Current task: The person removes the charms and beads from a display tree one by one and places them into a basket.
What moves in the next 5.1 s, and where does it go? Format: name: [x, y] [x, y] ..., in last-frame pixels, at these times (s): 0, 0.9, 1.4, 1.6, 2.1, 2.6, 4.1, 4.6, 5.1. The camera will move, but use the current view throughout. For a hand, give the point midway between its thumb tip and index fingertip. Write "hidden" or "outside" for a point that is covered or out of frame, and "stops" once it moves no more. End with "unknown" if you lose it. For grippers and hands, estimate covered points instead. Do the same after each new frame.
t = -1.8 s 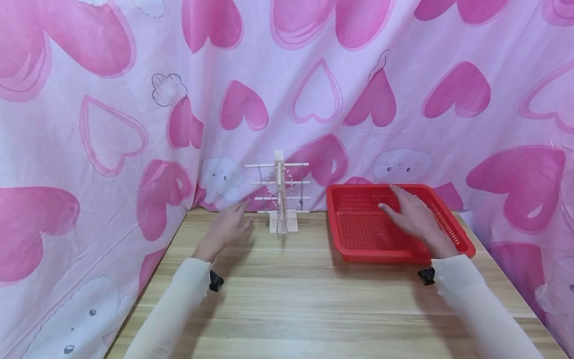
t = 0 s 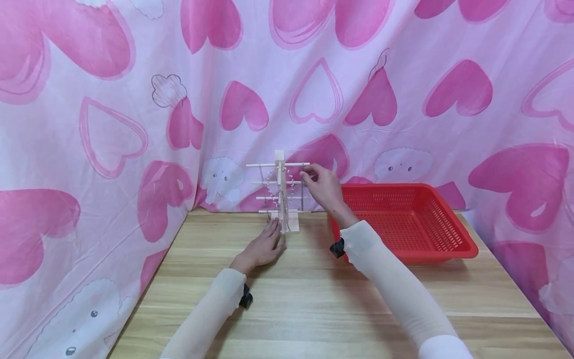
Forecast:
thin chain necklace with dark pendant: [302, 191] [304, 191] [305, 191] [306, 190] [312, 190] [316, 189] [351, 179] [364, 178] [376, 179]
right hand: [302, 172] [304, 167] [306, 166] [309, 165] [315, 164] [319, 162] [360, 146] [376, 146] [390, 147]

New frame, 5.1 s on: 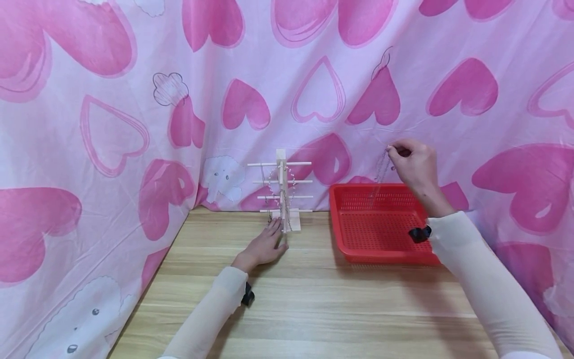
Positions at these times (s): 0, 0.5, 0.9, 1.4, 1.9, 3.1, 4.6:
thin chain necklace with dark pendant: [378, 178] [388, 181] [394, 182] [402, 183] [408, 185] [413, 201] [406, 214]
right hand: [393, 146] [403, 147] [410, 148] [418, 150] [425, 154] [428, 173] [423, 189]

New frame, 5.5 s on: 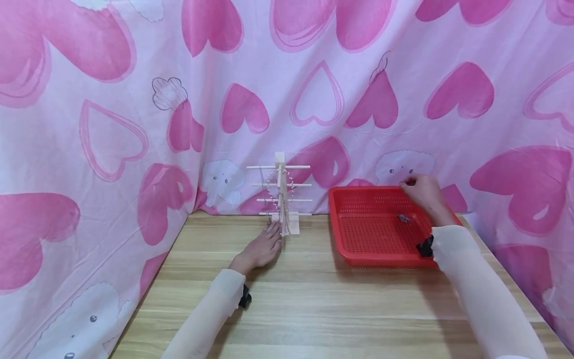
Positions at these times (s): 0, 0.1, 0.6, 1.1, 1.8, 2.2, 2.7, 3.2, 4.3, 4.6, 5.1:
right hand: [404, 184] [400, 184] [380, 181] [362, 184] [337, 188] [325, 188] [306, 193] [289, 197] [281, 199] stops

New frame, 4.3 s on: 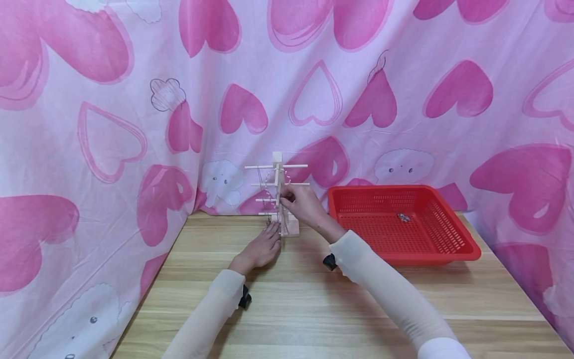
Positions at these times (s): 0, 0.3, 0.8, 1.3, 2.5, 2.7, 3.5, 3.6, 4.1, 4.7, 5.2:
silver chain necklace with bar pendant: [283, 214] [284, 214] [284, 215] [284, 215] [283, 221] [284, 218] [298, 208] [302, 206] [314, 198] [339, 189] [355, 185]
right hand: [280, 199] [282, 199] [282, 197] [281, 197] [280, 198] [283, 196] [300, 183] [303, 181] [318, 172] [343, 159] [362, 153]

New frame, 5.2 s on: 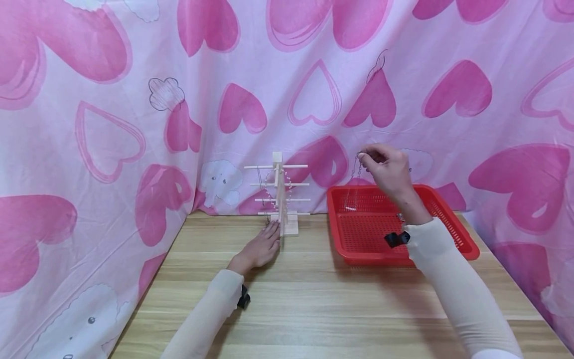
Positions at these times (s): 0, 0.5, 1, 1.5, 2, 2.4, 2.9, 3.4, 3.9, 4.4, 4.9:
silver chain necklace with bar pendant: [354, 184] [365, 184] [379, 183] [389, 186] [399, 188] [405, 190] [407, 195] [404, 199] [403, 203] [404, 206] [402, 209]
right hand: [361, 153] [377, 152] [391, 153] [402, 154] [412, 158] [420, 160] [422, 166] [418, 173] [417, 178] [417, 182] [414, 188]

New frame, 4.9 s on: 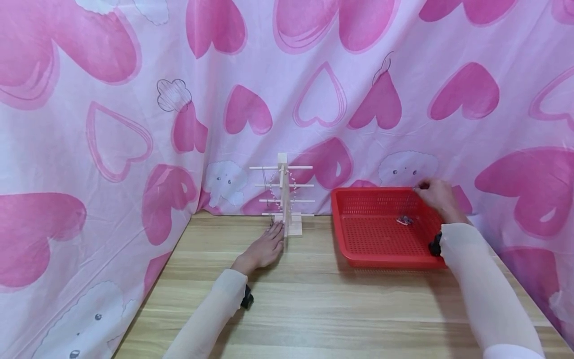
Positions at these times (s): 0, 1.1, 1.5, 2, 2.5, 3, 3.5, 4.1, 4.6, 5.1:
right hand: [419, 190] [413, 204] [412, 207] [411, 207] [410, 201] [395, 198] [369, 193] [342, 191] [320, 187] [304, 184]

